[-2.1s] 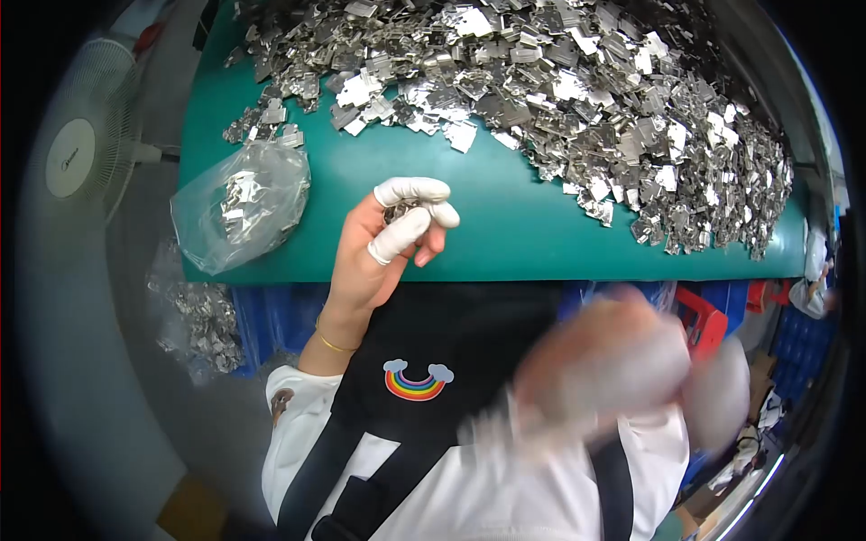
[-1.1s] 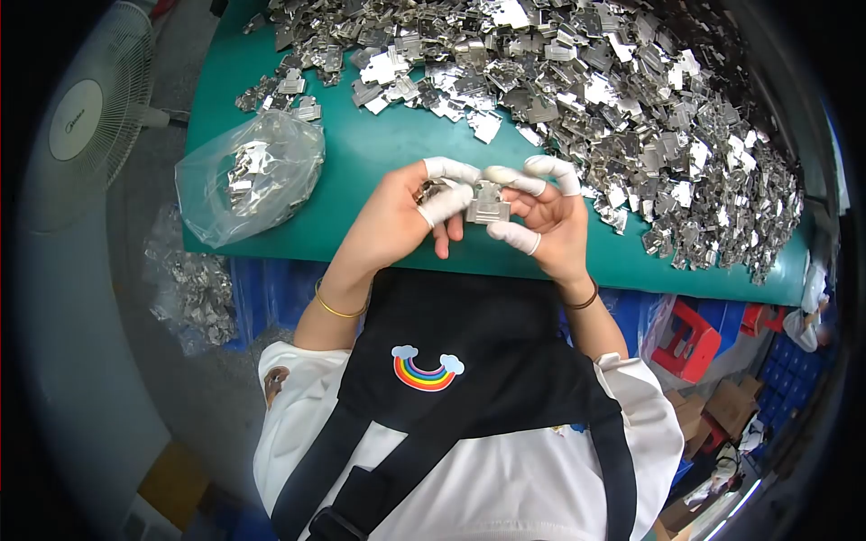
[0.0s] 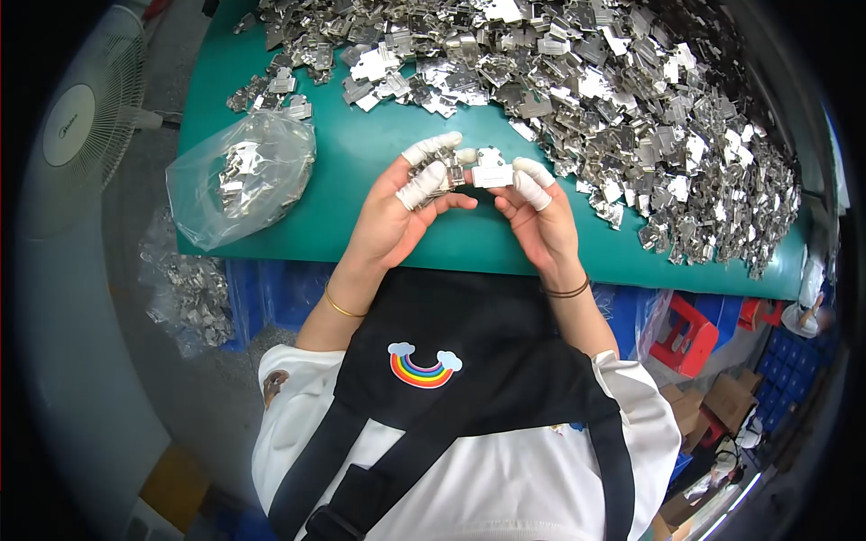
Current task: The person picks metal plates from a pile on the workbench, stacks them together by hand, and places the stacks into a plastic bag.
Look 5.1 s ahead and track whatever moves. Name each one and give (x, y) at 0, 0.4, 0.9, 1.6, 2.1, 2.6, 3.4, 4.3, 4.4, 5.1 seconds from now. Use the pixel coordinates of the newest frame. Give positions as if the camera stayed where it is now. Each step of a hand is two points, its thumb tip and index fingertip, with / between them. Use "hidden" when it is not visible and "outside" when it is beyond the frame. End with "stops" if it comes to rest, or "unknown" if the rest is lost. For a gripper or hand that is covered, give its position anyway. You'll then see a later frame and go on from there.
stack of metal plates: (441, 173) (435, 169) (439, 179) (412, 175) (447, 184) (432, 170) (442, 181) (452, 181) (447, 176) (445, 169)
left hand: (435, 167)/(453, 137) (452, 175)/(456, 143) (428, 161)/(450, 143) (427, 171)/(431, 147) (470, 195)/(468, 156) (429, 163)/(439, 134) (423, 163)/(452, 142) (475, 199)/(472, 149) (449, 185)/(458, 144) (443, 181)/(452, 134)
right hand: (521, 178)/(513, 162) (510, 185)/(516, 169) (543, 98)/(545, 76) (471, 207)/(493, 149) (467, 212)/(475, 156) (532, 116)/(525, 109) (538, 121)/(538, 98) (474, 224)/(472, 156) (489, 171)/(492, 128) (522, 161)/(505, 147)

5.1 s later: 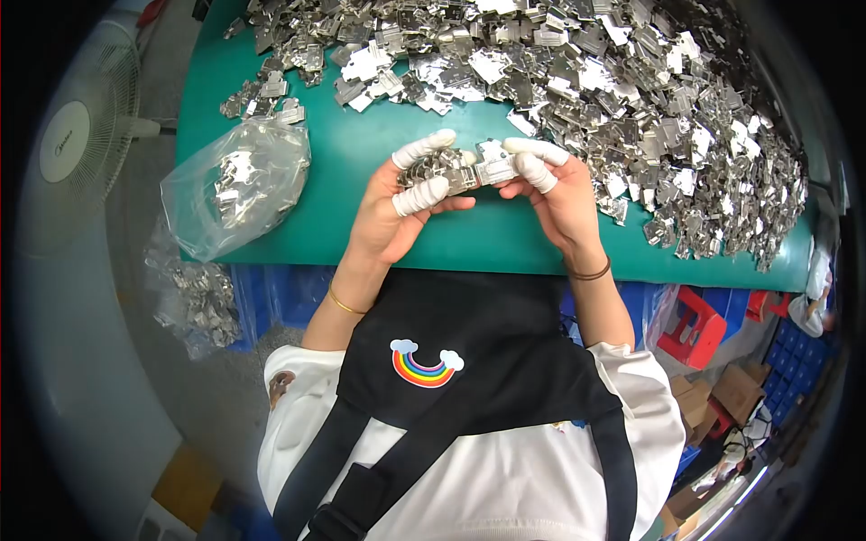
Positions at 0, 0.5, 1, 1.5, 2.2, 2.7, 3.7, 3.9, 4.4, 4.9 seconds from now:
clear plastic bag of metal plates: (238, 187) (238, 187) (238, 187) (238, 187) (216, 205) (211, 211) (220, 188) (209, 177) (210, 192) (210, 192)
stack of metal plates: (440, 170) (449, 178) (471, 169) (520, 155) hidden hidden hidden hidden hidden hidden
stack of metal plates: hidden hidden hidden hidden hidden hidden hidden hidden (449, 166) (450, 184)
metal plate: hidden hidden hidden hidden hidden hidden (434, 174) (433, 174) (502, 205) (506, 198)
left hand: (437, 184)/(446, 134) (471, 201)/(468, 146) (440, 156)/(466, 135) (362, 191)/(359, 142) (185, 227)/(168, 193) (156, 257)/(138, 226) (203, 193)/(200, 188) (227, 188)/(165, 191) (462, 176)/(463, 157) (462, 216)/(456, 164)
right hand: (520, 160)/(502, 145) (486, 198)/(481, 172) (458, 226)/(485, 141) (555, 145)/(501, 127) (190, 217)/(183, 181) (211, 164)/(178, 167) (434, 148)/(410, 138) (457, 184)/(455, 151) (503, 238)/(521, 176) (512, 215)/(529, 162)

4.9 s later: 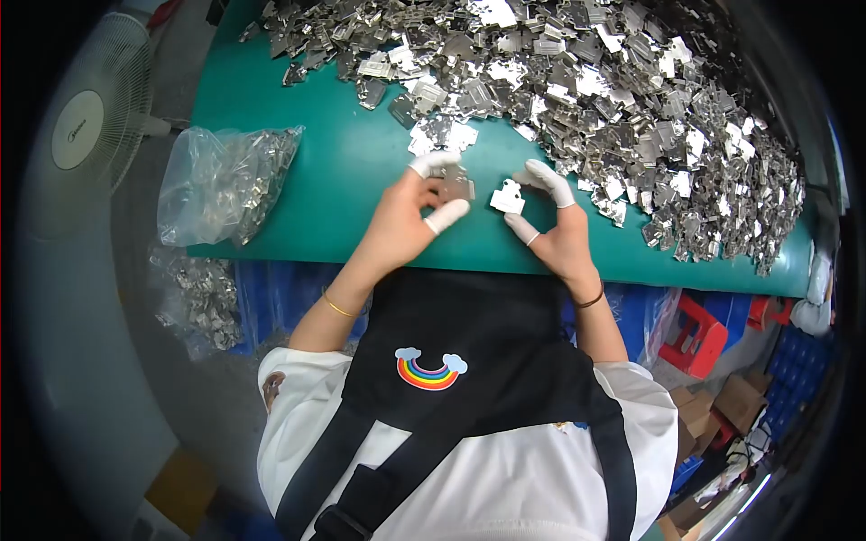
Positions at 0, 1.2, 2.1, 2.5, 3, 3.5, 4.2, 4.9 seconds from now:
stack of metal plates: (455, 183) (426, 194) (398, 193) (406, 177) (429, 173) (413, 179) (430, 171) (418, 184)
metal plate: hidden hidden (418, 139) (463, 173) (478, 168) hidden hidden hidden
left hand: (466, 212)/(460, 164) (428, 193)/(442, 167) (387, 183)/(401, 157) (402, 176)/(407, 138) (451, 183)/(448, 141) (398, 169)/(421, 143) (436, 178)/(440, 134) (409, 172)/(425, 149)
right hand: (514, 215)/(530, 163) (461, 167)/(458, 162) (439, 152)/(433, 136) (484, 164)/(469, 167) (505, 172)/(492, 171) (493, 112)/(470, 81) (503, 187)/(494, 151) (502, 157)/(479, 119)

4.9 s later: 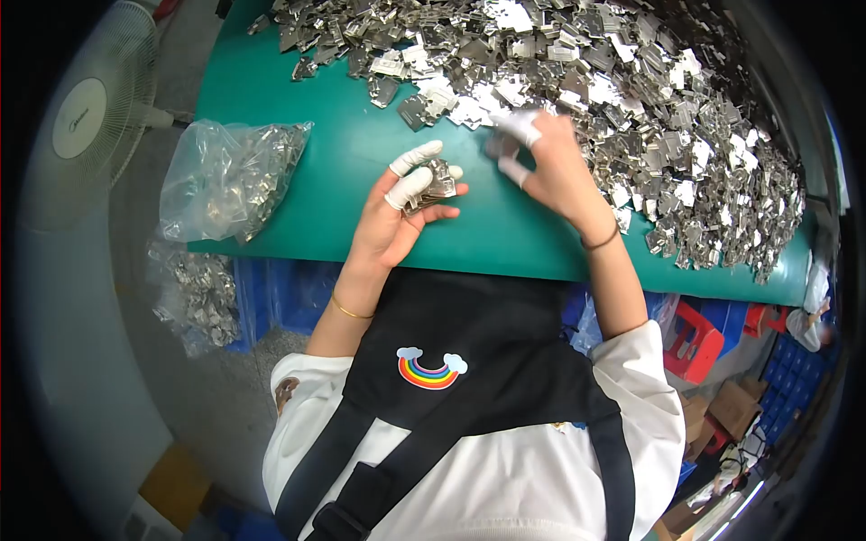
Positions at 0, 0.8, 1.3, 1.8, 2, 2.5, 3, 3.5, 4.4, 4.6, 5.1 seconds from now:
stack of metal plates: (430, 185) (464, 184) (461, 183) (455, 188) (463, 190) (479, 181) (510, 174) (442, 132) (233, 172) (233, 172) hidden
stack of metal plates: hidden hidden hidden hidden hidden hidden hidden hidden hidden (415, 116) (440, 168)
metal plate: hidden hidden hidden hidden hidden hidden hidden hidden (485, 154) (497, 172) (522, 172)
left hand: (422, 174)/(438, 150) (495, 193)/(487, 157) (453, 178)/(470, 149) (455, 186)/(465, 157) (471, 190)/(479, 162) (504, 197)/(496, 157) (493, 192)/(486, 145) (163, 233)/(149, 217) (396, 142)/(392, 107) (414, 134)/(409, 103) (456, 194)/(442, 144)
right hand: (513, 161)/(493, 122) (498, 214)/(495, 172) (571, 190)/(565, 175) (532, 188)/(548, 155) (561, 186)/(547, 168) (512, 213)/(520, 178) (518, 189)/(522, 151) (485, 127)/(437, 116) (485, 166)/(482, 134) (503, 192)/(499, 155) (544, 168)/(523, 154)

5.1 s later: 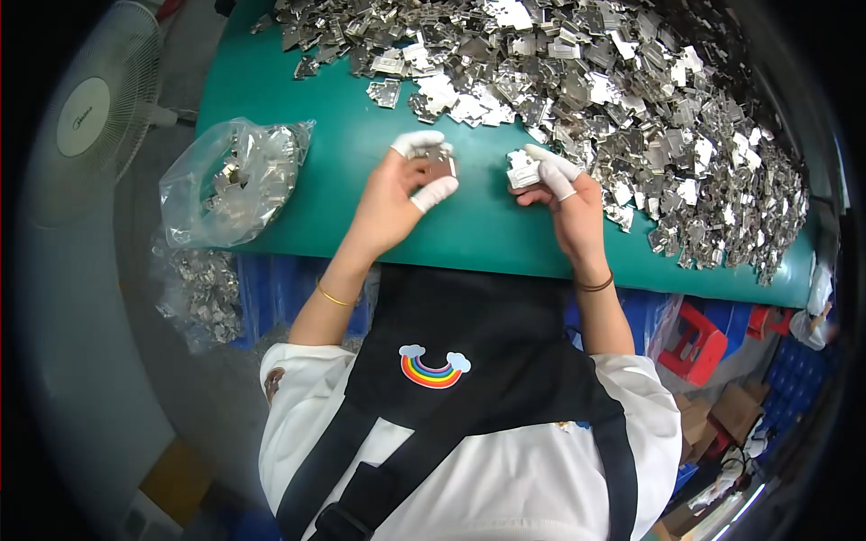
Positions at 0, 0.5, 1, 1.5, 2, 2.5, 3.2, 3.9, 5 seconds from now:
stack of metal plates: (440, 165) (497, 195) (467, 189) (476, 191) (489, 196) (492, 183) (462, 182) (451, 176) (469, 169)
left hand: (455, 190)/(442, 141) (491, 175)/(510, 159) (464, 166)/(485, 165) (476, 175)/(498, 168) (491, 182)/(507, 166) (498, 174)/(508, 155) (450, 158)/(482, 151) (450, 173)/(461, 149) (486, 184)/(485, 144)
right hand: (544, 165)/(524, 151) (521, 195)/(523, 162) (573, 206)/(553, 189) (563, 185)/(555, 163) (579, 154)/(585, 133) (553, 176)/(561, 158) (540, 181)/(530, 171) (510, 207)/(526, 153) (528, 184)/(521, 176)

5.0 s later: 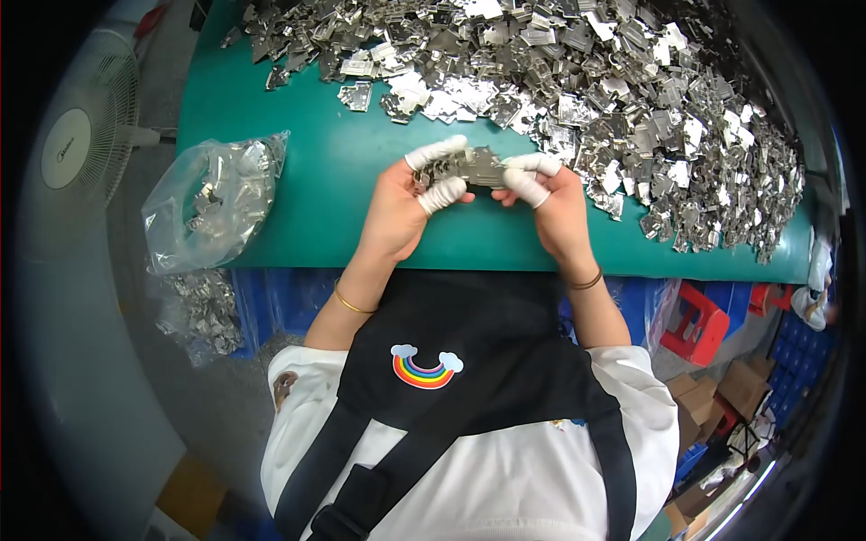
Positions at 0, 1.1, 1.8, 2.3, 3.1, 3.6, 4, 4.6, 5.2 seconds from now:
stack of metal plates: (444, 169) (439, 177) (414, 177) (438, 183) (481, 158) (389, 136) hidden hidden hidden
metal plate: hidden hidden hidden hidden hidden hidden hidden (354, 83) (423, 188)
metal plate: hidden hidden hidden hidden hidden hidden hidden (421, 134) (483, 201)
left hand: (462, 183)/(459, 141) (459, 181)/(454, 144) (399, 168)/(411, 139) (434, 181)/(446, 151) (457, 188)/(443, 130) (170, 239)/(155, 223) (167, 241)/(147, 216) (346, 80)/(345, 77) (432, 209)/(420, 161)
right hand: (507, 179)/(499, 171) (476, 191)/(481, 173) (495, 168)/(485, 155) (532, 156)/(514, 147) (479, 177)/(482, 133) (421, 126)/(380, 115) (198, 232)/(190, 206) (438, 158)/(433, 125) (494, 215)/(494, 179)

